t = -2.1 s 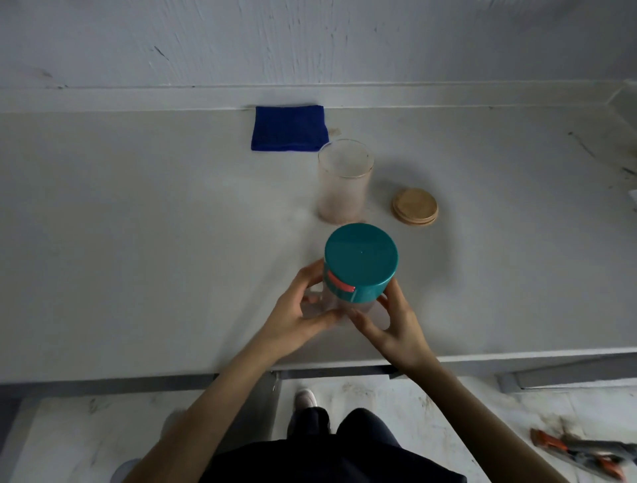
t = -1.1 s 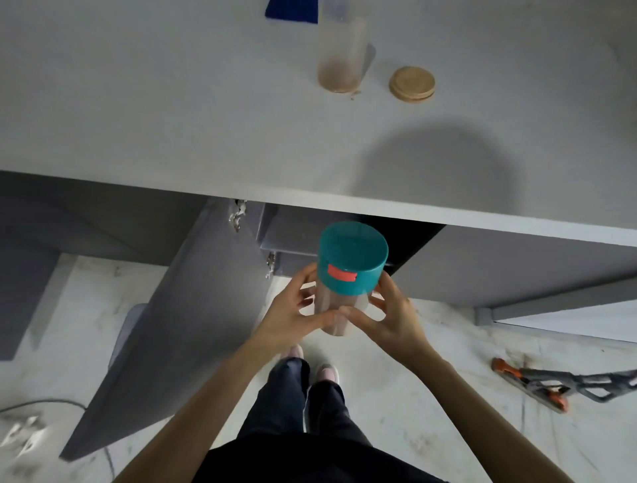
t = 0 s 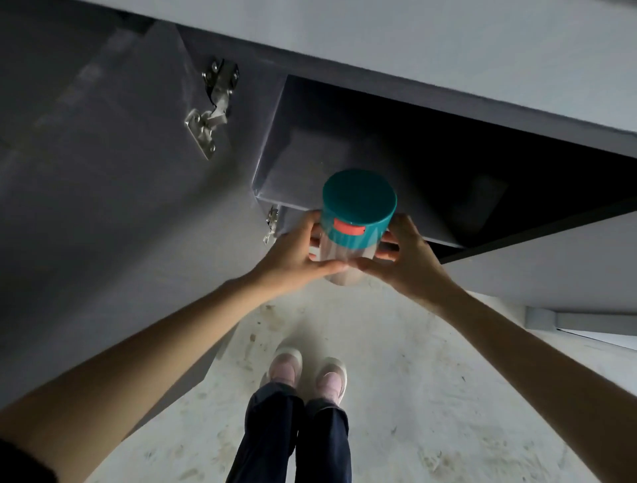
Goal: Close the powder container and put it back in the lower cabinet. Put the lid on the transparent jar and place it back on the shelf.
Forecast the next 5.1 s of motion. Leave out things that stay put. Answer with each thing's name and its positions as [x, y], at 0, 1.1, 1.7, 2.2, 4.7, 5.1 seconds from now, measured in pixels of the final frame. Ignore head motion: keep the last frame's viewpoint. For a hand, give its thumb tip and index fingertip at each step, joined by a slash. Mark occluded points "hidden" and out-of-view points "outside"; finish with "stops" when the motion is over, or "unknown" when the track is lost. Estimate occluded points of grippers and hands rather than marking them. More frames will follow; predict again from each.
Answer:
powder container with teal lid: [354, 224] [350, 155] [563, 21] [563, 21] hidden hidden
left hand: [349, 265]/[335, 214] [339, 192]/[331, 156] [429, 205]/[409, 180] unknown
right hand: [348, 258]/[366, 216] [351, 190]/[378, 141] [496, 234]/[501, 161] unknown

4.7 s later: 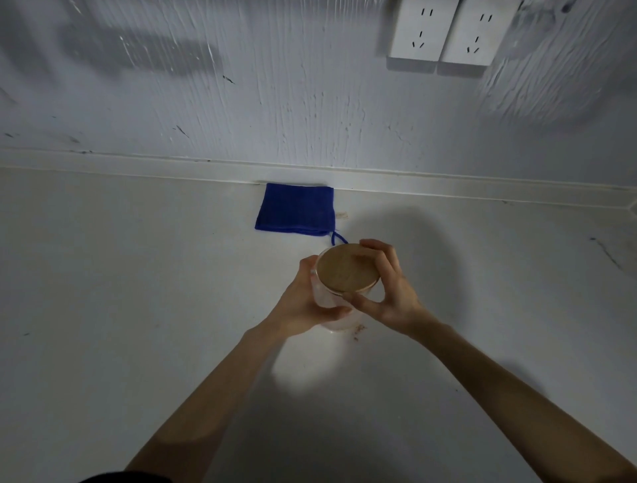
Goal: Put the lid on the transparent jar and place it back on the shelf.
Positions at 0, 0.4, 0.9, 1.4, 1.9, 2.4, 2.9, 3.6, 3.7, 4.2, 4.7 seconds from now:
transparent jar: [340, 299] [341, 299] [337, 293] [337, 291] [352, 226] [413, 39] outside hidden hidden hidden hidden
round wooden lid: hidden [346, 268] [341, 262] [342, 262] [362, 173] outside hidden hidden hidden hidden hidden
left hand: [347, 308]/[327, 258] [346, 311]/[335, 259] [340, 273]/[332, 258] [336, 302]/[324, 257] [354, 225]/[336, 179] outside unknown

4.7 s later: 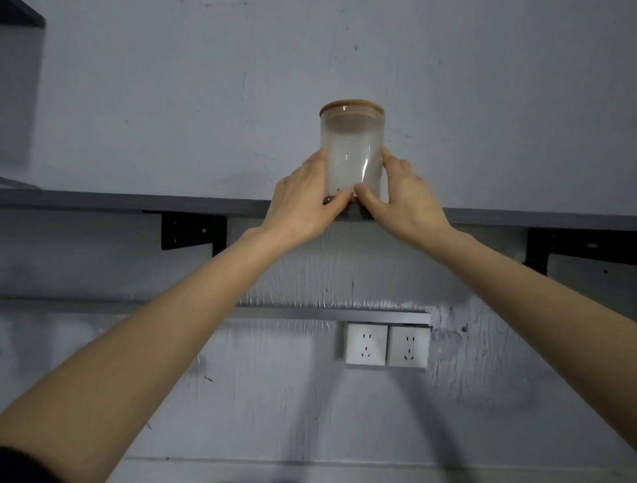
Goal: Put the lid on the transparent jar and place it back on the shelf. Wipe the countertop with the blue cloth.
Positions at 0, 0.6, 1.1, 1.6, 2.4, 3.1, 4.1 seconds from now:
left hand: [352, 185]/[333, 148] [273, 365]/[266, 322] [247, 465]/[239, 425] outside/[242, 474] outside outside outside
right hand: [358, 183]/[379, 148] [312, 355]/[315, 310] [279, 458]/[285, 413] outside/[277, 473] outside outside outside

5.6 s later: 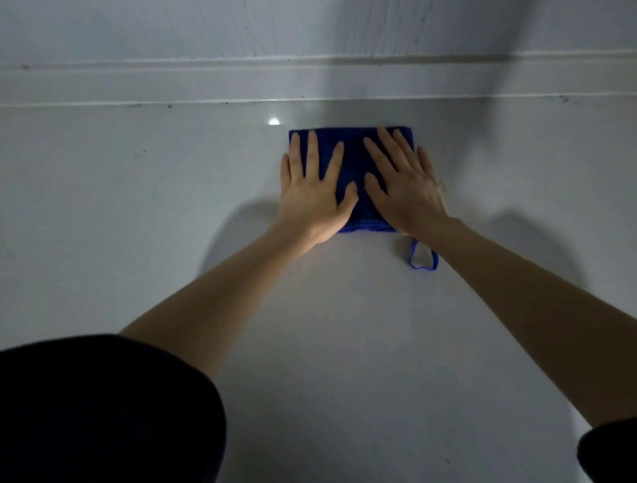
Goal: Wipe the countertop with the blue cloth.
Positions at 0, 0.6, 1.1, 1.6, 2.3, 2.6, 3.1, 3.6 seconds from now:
blue cloth: [354, 179] [406, 368] outside outside [264, 403] [241, 296] [225, 167] [226, 156]
left hand: [351, 183]/[334, 142] [399, 370]/[380, 310] outside/[382, 412] outside/[323, 467] [262, 391]/[250, 333] [238, 292]/[230, 251] [220, 168]/[209, 129] [211, 131]/[186, 76]
right hand: [369, 172]/[370, 135] [423, 361]/[430, 301] outside/[438, 421] outside/[370, 463] [271, 393]/[287, 319] [246, 291]/[261, 233] [231, 163]/[242, 121] [231, 140]/[247, 89]

